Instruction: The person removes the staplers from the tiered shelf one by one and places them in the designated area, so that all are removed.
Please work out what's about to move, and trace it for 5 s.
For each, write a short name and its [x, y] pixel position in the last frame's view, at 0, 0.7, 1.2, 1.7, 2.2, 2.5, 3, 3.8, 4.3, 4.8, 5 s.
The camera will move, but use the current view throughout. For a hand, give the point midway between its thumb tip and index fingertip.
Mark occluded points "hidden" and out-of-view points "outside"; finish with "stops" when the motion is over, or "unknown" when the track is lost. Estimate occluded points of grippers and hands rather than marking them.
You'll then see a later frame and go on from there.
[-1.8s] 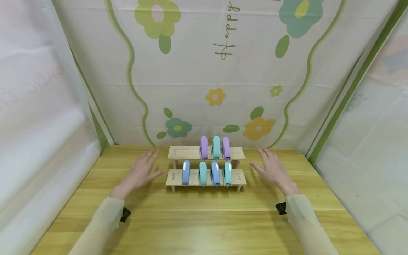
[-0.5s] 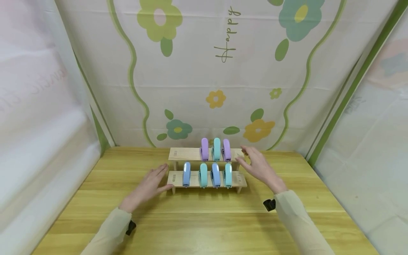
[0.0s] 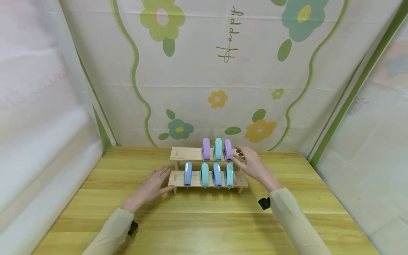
purple mini stapler: [228, 149] [228, 149] [228, 149] [228, 149] [229, 148] [229, 148] [230, 148] [247, 147] [257, 152] [262, 158] [263, 160]
right hand: [234, 153] [227, 156] [226, 157] [226, 157] [228, 155] [230, 155] [231, 155] [247, 153] [258, 158] [263, 164] [264, 167]

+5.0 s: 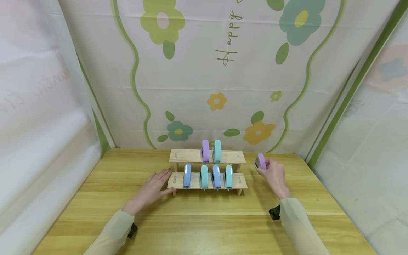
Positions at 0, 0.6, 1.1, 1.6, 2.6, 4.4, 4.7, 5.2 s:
purple mini stapler: [261, 161] [262, 166] [261, 168] [261, 169] [261, 171] stops
right hand: [262, 168] [262, 172] [261, 175] [262, 176] [263, 179] [253, 159] [244, 157] [229, 156]

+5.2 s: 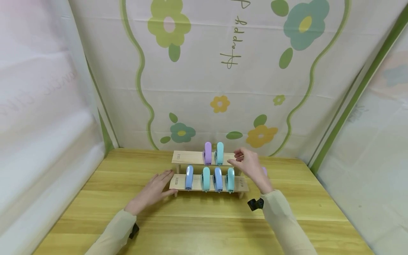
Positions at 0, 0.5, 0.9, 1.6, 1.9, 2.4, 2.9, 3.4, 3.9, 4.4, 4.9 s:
teal mini stapler: [220, 153] [220, 153] [220, 152] [220, 151] [220, 151] [220, 151] [222, 151] [232, 149] [251, 150] [267, 155] [278, 162]
right hand: [232, 158] [223, 158] [220, 158] [219, 160] [218, 160] [220, 159] [222, 159] [233, 156] [252, 157] [268, 162] [279, 169]

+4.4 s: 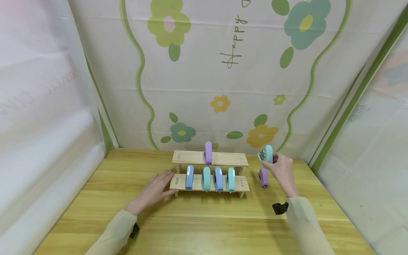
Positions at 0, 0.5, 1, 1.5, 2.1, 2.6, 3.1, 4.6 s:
teal mini stapler: [267, 154] [278, 162] [282, 168] [283, 171] [281, 174] [280, 175] stops
right hand: [269, 162] [280, 169] [284, 175] [285, 178] [284, 181] [284, 182] [283, 183] [280, 170]

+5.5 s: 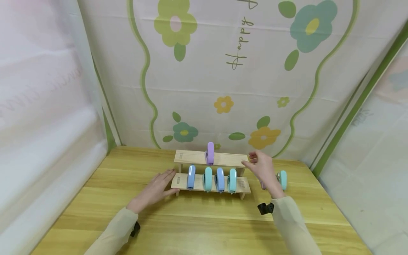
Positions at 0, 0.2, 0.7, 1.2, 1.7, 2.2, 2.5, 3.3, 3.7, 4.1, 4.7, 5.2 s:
purple mini stapler: [210, 153] [210, 153] [210, 153] [210, 153] [210, 151] [211, 152] [212, 151] [225, 150] [240, 150] [254, 152] [273, 156] [288, 163]
right hand: [246, 160] [238, 159] [221, 159] [211, 158] [208, 158] [209, 158] [211, 158] [226, 155] [242, 154] [256, 156] [276, 161] [291, 167]

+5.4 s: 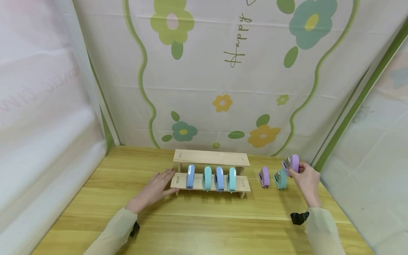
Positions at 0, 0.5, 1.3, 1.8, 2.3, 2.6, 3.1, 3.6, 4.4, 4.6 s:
purple mini stapler: [293, 164] [299, 169] [300, 176] [298, 178] stops
right hand: [296, 169] [302, 174] [304, 181] [303, 184] [302, 184] [301, 184] [301, 185] [301, 186] [301, 182] [296, 181]

